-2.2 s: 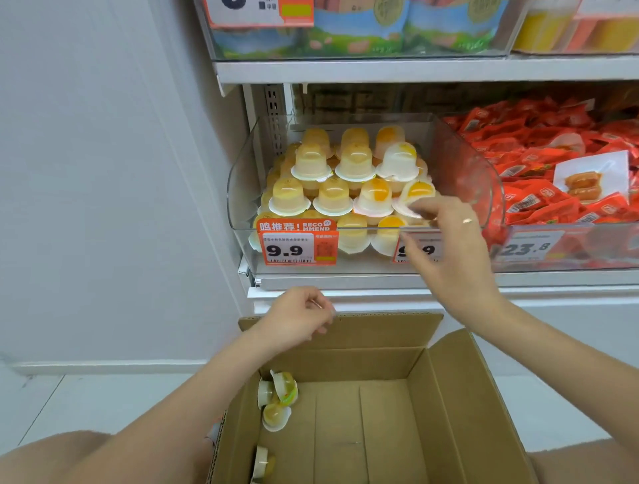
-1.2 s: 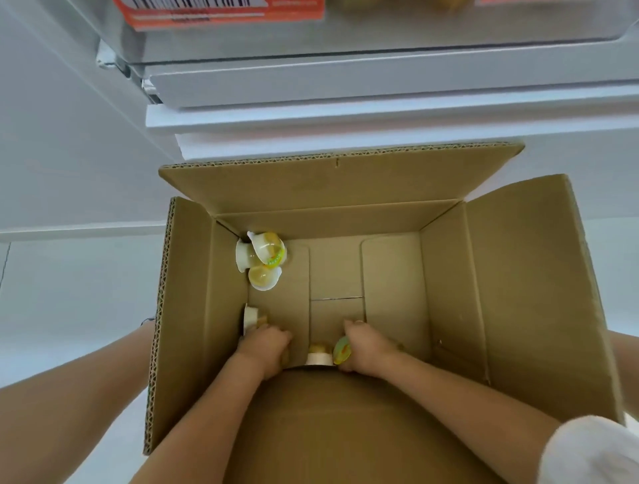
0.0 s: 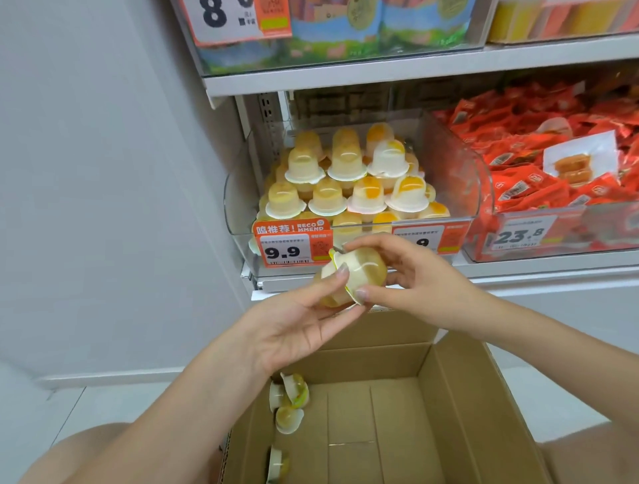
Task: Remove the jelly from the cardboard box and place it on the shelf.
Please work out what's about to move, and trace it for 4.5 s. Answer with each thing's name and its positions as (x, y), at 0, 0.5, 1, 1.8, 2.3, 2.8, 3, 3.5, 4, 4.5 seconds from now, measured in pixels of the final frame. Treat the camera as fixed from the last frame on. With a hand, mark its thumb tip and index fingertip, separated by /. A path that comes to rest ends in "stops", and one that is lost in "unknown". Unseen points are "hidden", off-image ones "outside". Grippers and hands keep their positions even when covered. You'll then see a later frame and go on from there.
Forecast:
yellow jelly cup: (365, 271) (364, 217) (337, 110) (322, 131) stops
yellow jelly cup: (335, 281) (332, 233) (326, 128) (324, 153) stops
yellow jelly cup: hidden hidden hidden hidden outside outside (390, 457) (377, 315) (381, 289) (392, 250)
yellow jelly cup: outside outside outside outside outside outside (355, 458) (357, 339) (354, 310) (362, 276)
left hand: (356, 272)/(364, 274) (320, 241)/(343, 268) (331, 287)/(318, 276) (338, 354)/(329, 340) (289, 463)/(304, 452) outside (362, 451)/(365, 458) (357, 308)/(377, 317) (359, 268)/(386, 287) (382, 247)/(396, 253)
right hand: (355, 292)/(345, 250) (337, 240)/(349, 190) (312, 124)/(344, 101) (348, 190)/(335, 165) outside (383, 457)/(388, 481) (383, 437)/(383, 454) (373, 315)/(371, 292) (370, 309)/(356, 270) (375, 282)/(360, 242)

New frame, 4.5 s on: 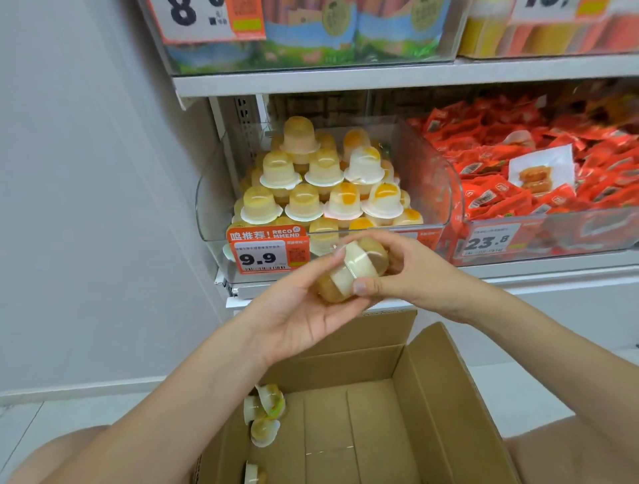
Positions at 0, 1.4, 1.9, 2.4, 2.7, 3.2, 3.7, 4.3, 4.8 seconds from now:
yellow jelly cup: (366, 258) (341, 130) stops
yellow jelly cup: (337, 282) (342, 155) stops
yellow jelly cup: (272, 400) (272, 400) (272, 400) (270, 393) (271, 395) (318, 342) (312, 243) (321, 269) (303, 183)
yellow jelly cup: (265, 431) (265, 431) (268, 431) (272, 430) (274, 430) (279, 360) (290, 262) (291, 288) (275, 196)
left hand: (356, 256)/(371, 260) (279, 328)/(291, 319) (266, 417)/(266, 412) (268, 419)/(262, 422) (272, 418)/(267, 427) (272, 350)/(291, 372) (279, 222)/(316, 232) (298, 258)/(318, 259) (250, 240)/(258, 261)
right hand: (349, 290)/(335, 249) (346, 163)/(350, 122) (307, 424)/(298, 396) (272, 411)/(272, 383) (267, 408)/(269, 385) (315, 355)/(306, 320) (308, 269)/(294, 220) (302, 304)/(294, 251) (280, 214)/(281, 166)

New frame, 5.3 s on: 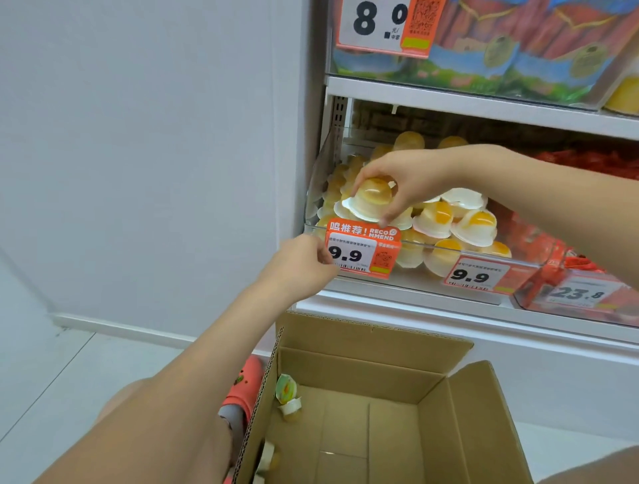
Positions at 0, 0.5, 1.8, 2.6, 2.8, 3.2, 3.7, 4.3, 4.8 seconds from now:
yellow jelly cup: (372, 198) (363, 202) stops
yellow jelly cup: (292, 409) (292, 409) hidden (314, 408) (350, 402) (417, 320) (439, 291) (448, 195) (405, 212)
yellow jelly cup: (270, 457) (270, 457) hidden hidden (323, 427) (380, 316) (411, 299) (434, 213) hidden
left hand: (331, 262)/(333, 263) (338, 268)/(341, 268) (286, 421)/(292, 415) (284, 456)/(291, 431) (330, 408)/(329, 419) (387, 294)/(402, 304) (426, 279)/(428, 287) (389, 273)/(386, 277) (392, 279)/(385, 280)
right hand: (374, 225)/(348, 194) (375, 222)/(335, 204) (341, 418)/(331, 393) (303, 420)/(320, 408) (342, 429)/(356, 402) (409, 346)/(404, 299) (419, 326)/(410, 270) (431, 221)/(424, 185) (400, 242)/(375, 210)

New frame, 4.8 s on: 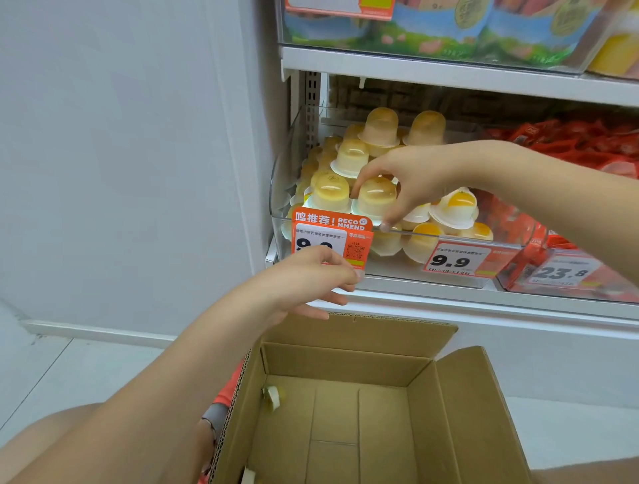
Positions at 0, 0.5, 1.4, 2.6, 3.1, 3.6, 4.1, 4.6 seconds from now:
yellow jelly cup: (274, 397) (274, 397) (274, 397) (311, 396) (414, 333) (445, 303) (481, 203) (425, 204)
yellow jelly cup: (250, 477) (250, 477) (250, 477) (291, 449) (370, 334) (432, 308) (469, 219) hidden
left hand: (364, 272)/(359, 273) (363, 279)/(361, 278) (319, 379)/(311, 378) (304, 445)/(289, 434) (373, 311)/(377, 314) (440, 288)/(439, 291) (414, 272)/(404, 286) (373, 279)/(372, 279)
right hand: (374, 230)/(347, 196) (382, 231)/(347, 200) (381, 287)/(373, 266) (304, 414)/(308, 385) (403, 356)/(407, 317) (424, 326)/(416, 271) (444, 227)/(456, 180) (408, 232)/(420, 181)

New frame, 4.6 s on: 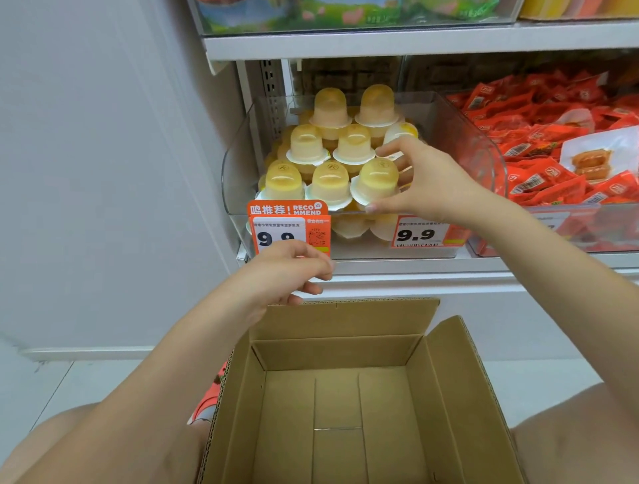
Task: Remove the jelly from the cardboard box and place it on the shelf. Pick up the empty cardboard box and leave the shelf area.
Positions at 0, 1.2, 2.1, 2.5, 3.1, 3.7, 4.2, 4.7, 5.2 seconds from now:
open cardboard box: (354, 404) (354, 404) (354, 404) (354, 404) (347, 423) (205, 482) outside outside outside
left hand: (334, 263)/(334, 263) (337, 271)/(337, 271) (333, 269)/(335, 267) (286, 308)/(286, 304) (206, 418)/(227, 390) outside/(41, 441) outside outside unknown
right hand: (364, 211)/(373, 157) (363, 203)/(370, 149) (365, 204)/(371, 149) (415, 250)/(417, 225) (475, 435)/(461, 397) (333, 435)/(336, 393) (66, 424)/(57, 380) (2, 421)/outside outside

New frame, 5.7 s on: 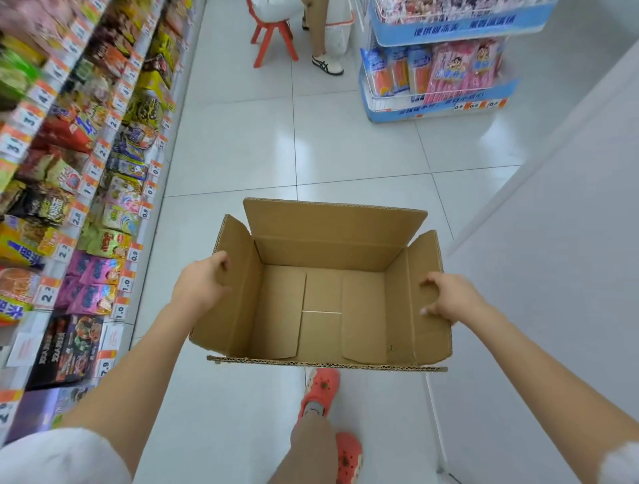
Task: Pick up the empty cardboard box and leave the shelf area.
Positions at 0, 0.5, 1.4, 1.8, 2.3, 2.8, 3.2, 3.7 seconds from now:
open cardboard box: (324, 291) (324, 159) (432, 47) (516, 20) (634, 13) outside outside outside
left hand: (225, 287)/(224, 271) (243, 155)/(245, 138) (376, 29)/(383, 19) (471, 1)/outside outside outside outside outside
right hand: (421, 313)/(421, 283) (407, 190)/(412, 172) (480, 99)/(494, 92) (545, 77)/(563, 77) outside outside outside outside

